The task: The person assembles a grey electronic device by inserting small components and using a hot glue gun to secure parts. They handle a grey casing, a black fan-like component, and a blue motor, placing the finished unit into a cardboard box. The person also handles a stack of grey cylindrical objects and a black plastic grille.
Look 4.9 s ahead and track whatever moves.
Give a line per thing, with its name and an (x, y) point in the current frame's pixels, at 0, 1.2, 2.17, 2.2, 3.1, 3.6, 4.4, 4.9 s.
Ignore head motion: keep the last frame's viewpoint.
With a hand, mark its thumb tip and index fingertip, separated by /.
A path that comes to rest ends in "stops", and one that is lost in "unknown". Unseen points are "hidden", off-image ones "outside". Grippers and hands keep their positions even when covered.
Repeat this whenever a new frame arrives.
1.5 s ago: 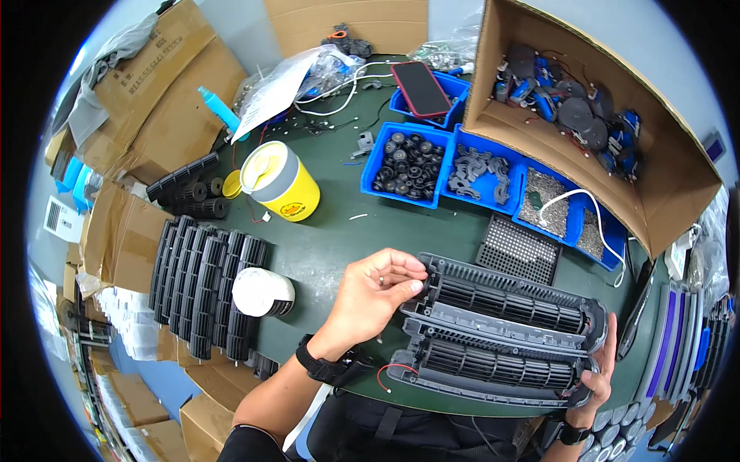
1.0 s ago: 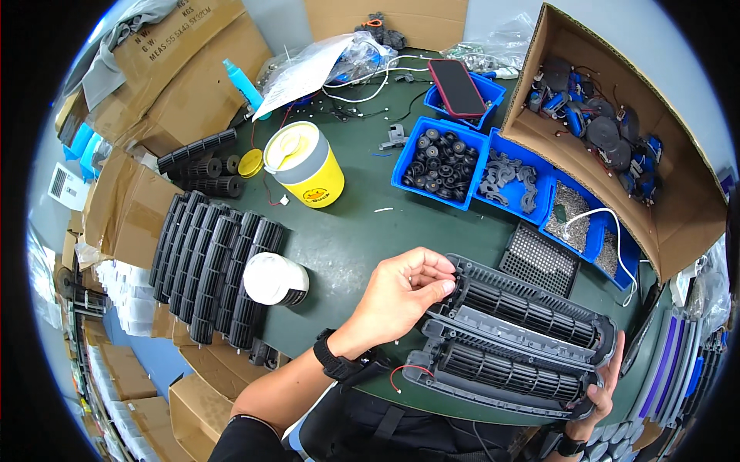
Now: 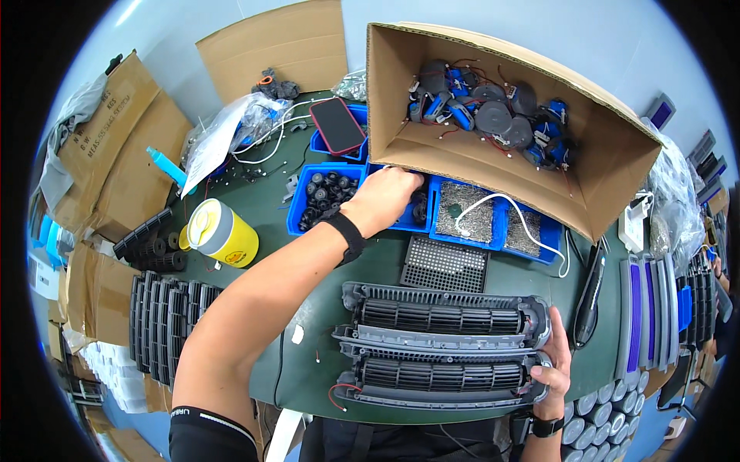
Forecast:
grey fan casing with black rotor: (442, 374) (440, 374) (440, 374) (440, 374) (446, 364) (450, 362) (444, 368) (444, 374)
small grey curved clip: hidden hidden hidden hidden (325, 360) (333, 362) (347, 366) (360, 366)
left hand: (403, 195)/(411, 189) (382, 216)/(389, 215) (396, 202)/(396, 199) (396, 203)/(396, 200) (297, 370)/(292, 328) (319, 377)/(334, 359) (330, 381)/(337, 372) (351, 371)/(353, 360)
right hand: (537, 374)/(546, 307) (534, 372)/(543, 305) (534, 372)/(544, 305) (534, 372)/(544, 305) (542, 363)/(550, 296) (545, 363)/(553, 294) (541, 365)/(551, 298) (540, 365)/(549, 298)

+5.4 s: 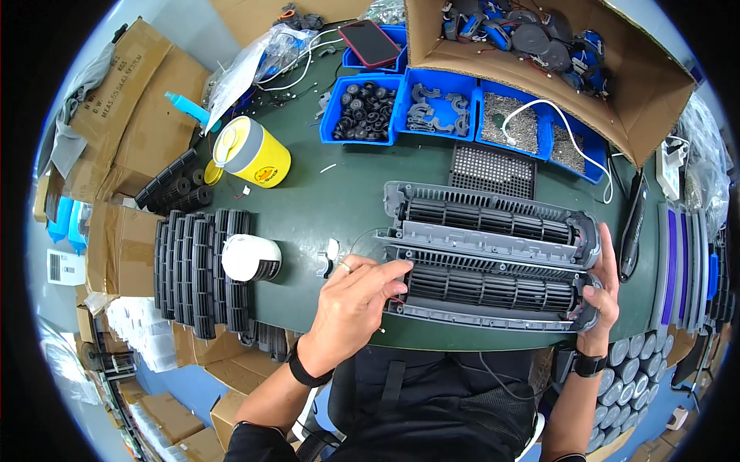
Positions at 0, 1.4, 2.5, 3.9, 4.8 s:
grey fan casing with black rotor: (491, 224) (493, 224) (492, 224) (502, 222) (515, 229)
grey fan casing with black rotor: (491, 291) (490, 291) (490, 290) (503, 291) (513, 298)
black electric screwdriver: (632, 224) (632, 224) (632, 224) (632, 224) (698, 167)
small grey curved clip: (323, 264) (323, 272) (396, 209) (428, 196) (428, 196)
left hand: (395, 283)/(405, 268) (314, 277)/(333, 261) (395, 205)/(385, 190) (464, 263)/(471, 237) (485, 268)/(499, 253)
right hand: (589, 292)/(594, 225) (591, 289)/(597, 223) (590, 290)/(596, 226) (596, 282)/(603, 230) (693, 148)/(682, 119)

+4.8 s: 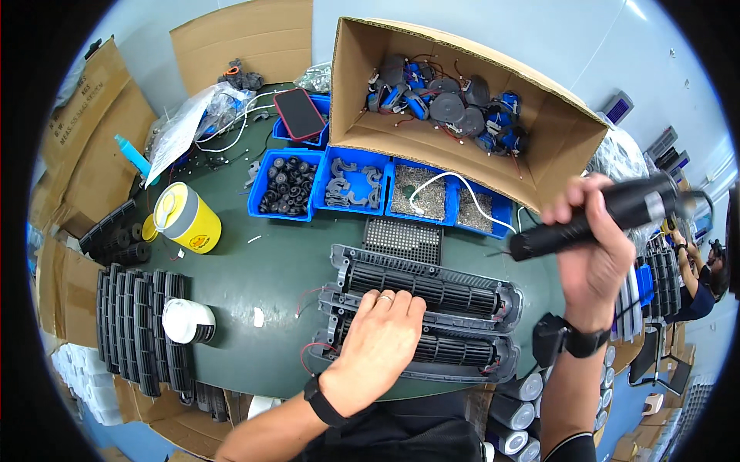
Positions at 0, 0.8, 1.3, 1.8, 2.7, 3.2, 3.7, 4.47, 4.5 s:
grey fan casing with black rotor: (425, 290) (415, 281) (412, 279) (427, 282) (426, 285) (421, 289) (369, 267) (435, 281) (435, 281)
grey fan casing with black rotor: (430, 349) (429, 332) (427, 330) (447, 338) (452, 346) (457, 346) (458, 344) (455, 338) (455, 337)
black electric screwdriver: (595, 217) (471, 179) (464, 182) (478, 175) (422, 184) (403, 197) (416, 207) (467, 180) (467, 181)
left hand: (401, 326)/(413, 312) (404, 334)/(421, 312) (405, 330)/(421, 311) (436, 329)/(442, 315) (444, 343)/(439, 344) (447, 341)/(445, 338) (445, 333)/(443, 332) (442, 327)/(449, 314) (442, 327)/(449, 314)
right hand: (593, 200)/(584, 174) (442, 164)/(447, 163) (433, 178)/(438, 169) (467, 160)/(460, 158) (386, 199)/(393, 183) (347, 253)/(364, 223) (365, 270)/(374, 239) (434, 191)/(440, 172) (434, 192)/(440, 173)

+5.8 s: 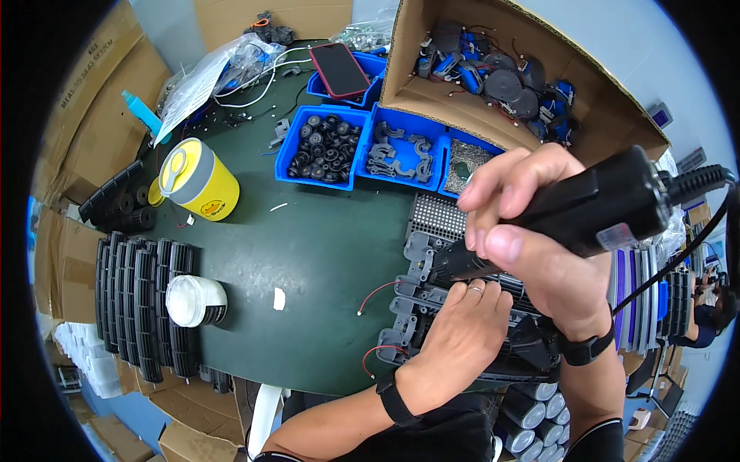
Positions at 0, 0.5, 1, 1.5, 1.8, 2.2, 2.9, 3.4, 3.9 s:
grey fan casing with black rotor: (497, 281) (426, 264) (421, 268) (468, 303) stops
grey fan casing with black rotor: (506, 350) (505, 351) (505, 355) (477, 348) (466, 363) (471, 359) (490, 339) stops
black electric screwdriver: (561, 217) (528, 227) (522, 244) (517, 215) (507, 210) (515, 213) (552, 173) (541, 173) (597, 194)
left hand: (496, 321)/(500, 312) (485, 326)/(510, 296) (496, 319)/(515, 276) (406, 340)/(405, 301) (409, 371)/(399, 314) (405, 375)/(407, 323) (436, 351)/(427, 320) stops
right hand: (485, 243)/(508, 202) (454, 256)/(474, 223) (431, 292)/(450, 256) (428, 265)/(447, 233) (418, 268)/(434, 234) (427, 271)/(443, 231) (513, 165)/(518, 149) (499, 167)/(507, 156) (580, 175)/(579, 161)

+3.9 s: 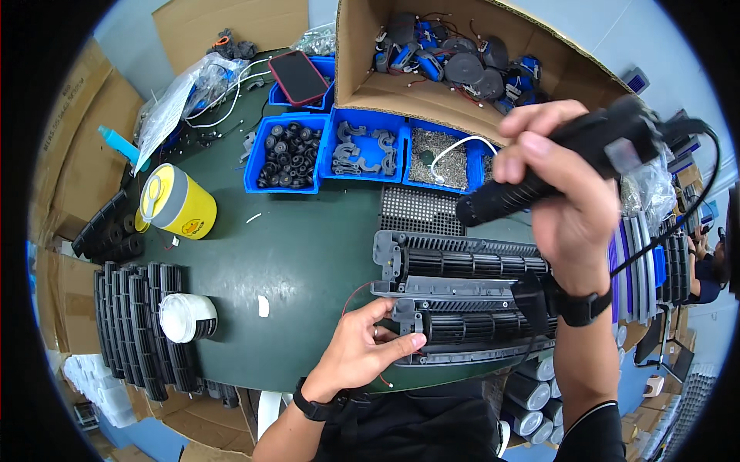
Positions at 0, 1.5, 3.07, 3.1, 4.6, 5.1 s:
grey fan casing with black rotor: (469, 328) (424, 337) (464, 325) (464, 326) (447, 348) (416, 350)
black electric screwdriver: (557, 162) (520, 326) (493, 145) (494, 144) (529, 341) (517, 362)
left hand: (421, 336)/(413, 308) (423, 337)/(416, 312) (421, 332)/(412, 309) (420, 331)/(412, 308) (424, 316)/(415, 316) (422, 318)/(417, 311)
right hand: (535, 144)/(534, 130) (426, 360)/(453, 327) (454, 134)/(458, 126) (452, 134)/(457, 127) (454, 347)/(481, 329) (410, 372)/(435, 355)

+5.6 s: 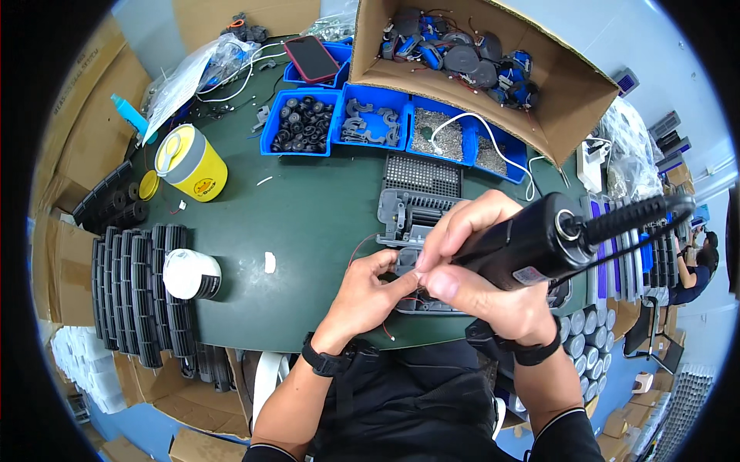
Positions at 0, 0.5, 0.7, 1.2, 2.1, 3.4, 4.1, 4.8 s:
grey fan casing with black rotor: (421, 217) (421, 217) (421, 217) (421, 217) (516, 195) (596, 228) (575, 208) (575, 208)
grey fan casing with black rotor: (430, 298) (416, 290) (456, 285) (488, 288) (487, 311) (466, 207) (475, 199) (475, 199)
black electric screwdriver: (515, 248) (520, 256) (603, 274) (566, 220) hidden hidden (610, 244) hidden
left hand: (421, 273)/(417, 268) (417, 276)/(413, 271) (418, 276)/(416, 265) (412, 277)/(412, 263) (462, 292)/(409, 238) (441, 281)/(435, 263) (382, 46)/(372, 60) (425, 60)/(429, 55)
right hand: (429, 273)/(451, 243) (434, 301)/(446, 260) (631, 325)/(574, 250) (565, 223)/(575, 218) (534, 196)/(539, 194) (599, 231)/(612, 218) (637, 154)/(622, 137) (462, 86)/(451, 60)

